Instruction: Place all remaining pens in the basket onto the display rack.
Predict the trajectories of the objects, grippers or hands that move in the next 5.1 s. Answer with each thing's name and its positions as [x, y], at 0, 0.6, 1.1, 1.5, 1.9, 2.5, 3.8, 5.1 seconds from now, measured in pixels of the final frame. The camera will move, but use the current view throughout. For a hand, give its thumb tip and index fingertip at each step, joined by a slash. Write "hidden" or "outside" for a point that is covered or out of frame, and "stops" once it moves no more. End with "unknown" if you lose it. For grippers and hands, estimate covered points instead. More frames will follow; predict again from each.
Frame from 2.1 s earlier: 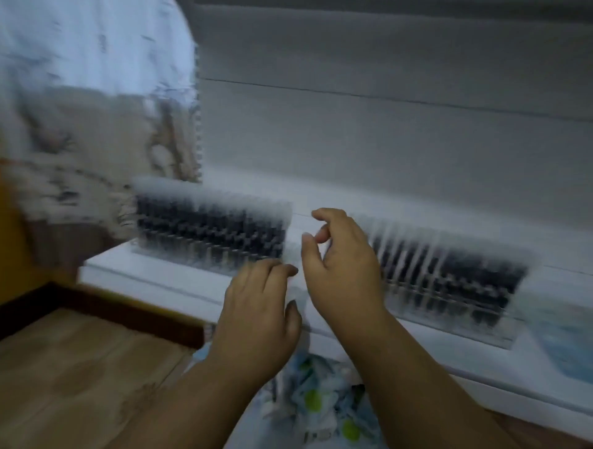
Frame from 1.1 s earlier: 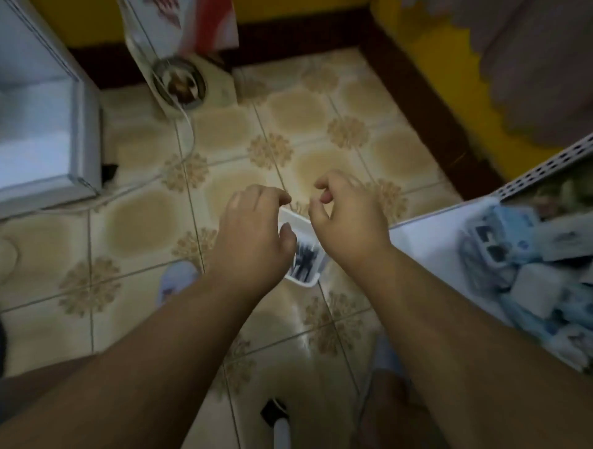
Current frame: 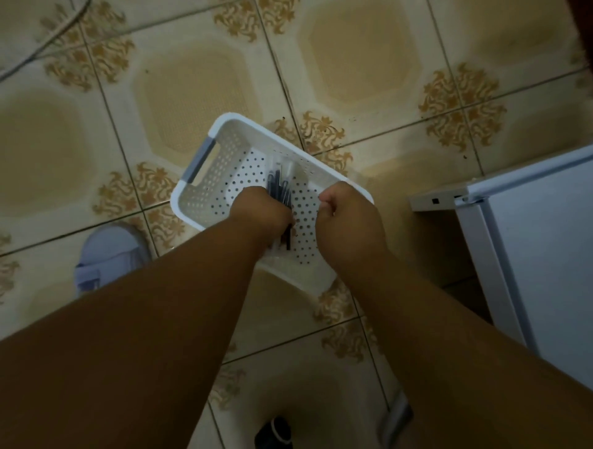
bunch of black pens: [279, 199] [216, 216] hidden hidden hidden hidden hidden hidden
left hand: [292, 218]/[280, 214] [247, 247]/[249, 245] unknown
right hand: [323, 202]/[317, 202] [313, 199]/[298, 210] unknown

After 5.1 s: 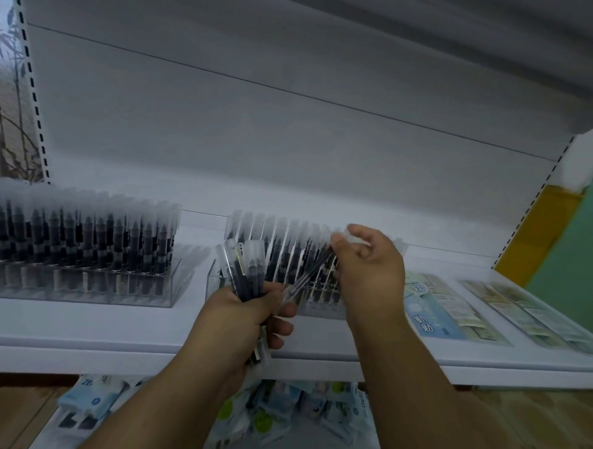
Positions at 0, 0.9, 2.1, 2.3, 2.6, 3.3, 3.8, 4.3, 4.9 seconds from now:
bunch of black pens: [248, 285] [243, 283] [256, 289] [255, 288] [258, 294] [264, 297] [267, 295] [282, 295] [267, 294]
black pen with clear cap: [317, 265] [329, 246] hidden hidden hidden hidden hidden hidden hidden
black pen with clear cap: hidden hidden [322, 262] [354, 244] [345, 252] [345, 247] hidden hidden hidden
black pen with clear cap: hidden hidden hidden hidden hidden hidden hidden [296, 286] [302, 300]
left hand: [276, 290]/[284, 291] [267, 282]/[280, 289] [284, 292]/[292, 300] [283, 296]/[290, 301] [291, 299]/[290, 313] [292, 297]/[297, 309] [295, 293]/[297, 312] [311, 291]/[302, 320] [292, 291]/[293, 304]
right hand: [339, 231]/[344, 231] [331, 232]/[336, 232] [349, 224]/[348, 236] [367, 220]/[371, 228] [358, 224]/[361, 233] [361, 215]/[367, 232] [330, 257]/[341, 277] [296, 268]/[299, 285] [323, 267]/[315, 268]

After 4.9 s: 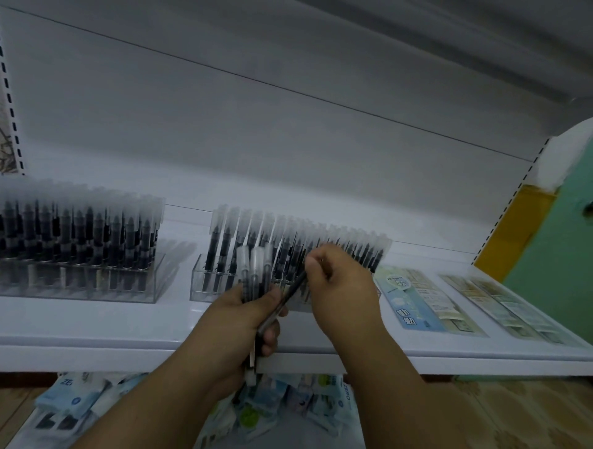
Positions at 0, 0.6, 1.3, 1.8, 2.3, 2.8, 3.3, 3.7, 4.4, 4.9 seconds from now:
bunch of black pens: [253, 289] [251, 282] [268, 289] [282, 281] [279, 287] [284, 288] [294, 287] [296, 284] [311, 286] [300, 281]
black pen with clear cap: [288, 294] [338, 246] hidden hidden hidden hidden hidden hidden hidden hidden
black pen with clear cap: hidden hidden [288, 281] [322, 279] [354, 248] [345, 260] hidden hidden hidden hidden
black pen with clear cap: hidden hidden hidden hidden hidden hidden [336, 281] [358, 261] hidden hidden
black pen with clear cap: hidden hidden hidden hidden hidden hidden hidden hidden [332, 281] [369, 258]
left hand: [277, 286]/[279, 299] [276, 281]/[281, 291] [290, 291]/[301, 304] [305, 283]/[318, 294] [300, 291]/[313, 300] [308, 293]/[320, 296] [318, 292]/[328, 300] [313, 292]/[328, 305] [327, 281]/[341, 306] [314, 280]/[327, 301]
right hand: [309, 262]/[301, 262] [331, 248]/[333, 254] [292, 261]/[292, 269] [345, 245]/[356, 232] [368, 224]/[380, 212] [341, 245]/[343, 234] [355, 248]/[361, 238] [369, 238]/[370, 231] [351, 254]/[348, 248] [385, 231]/[388, 235]

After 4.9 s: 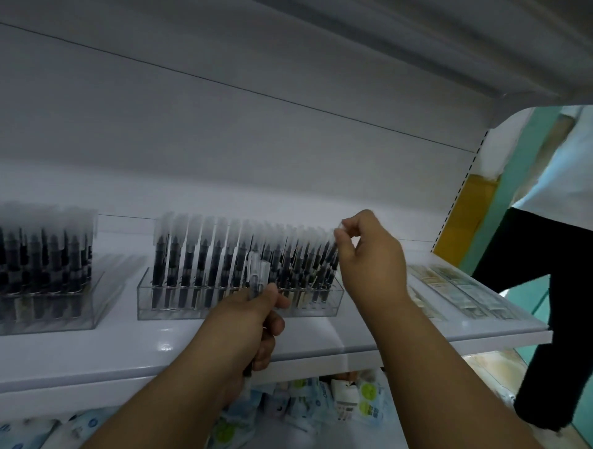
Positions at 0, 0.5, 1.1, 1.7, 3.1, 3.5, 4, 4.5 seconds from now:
bunch of black pens: [258, 287] [266, 281] [278, 282] hidden hidden hidden hidden hidden
black pen with clear cap: hidden hidden [288, 278] [346, 251] [334, 267] hidden hidden hidden
black pen with clear cap: hidden hidden hidden [268, 285] [287, 281] [322, 273] [348, 256] [343, 258]
left hand: [272, 284]/[287, 305] [280, 285]/[295, 307] [300, 296]/[310, 306] [287, 285]/[303, 304] [307, 282]/[321, 296] [336, 283]/[330, 296] [305, 324]/[306, 301] [296, 325]/[305, 303]
right hand: [341, 228]/[344, 232] [336, 231]/[332, 225] [291, 259]/[285, 254] [371, 215]/[370, 219] [337, 229]/[338, 229] [327, 249]/[331, 242] [359, 220]/[362, 218] [354, 217]/[359, 218]

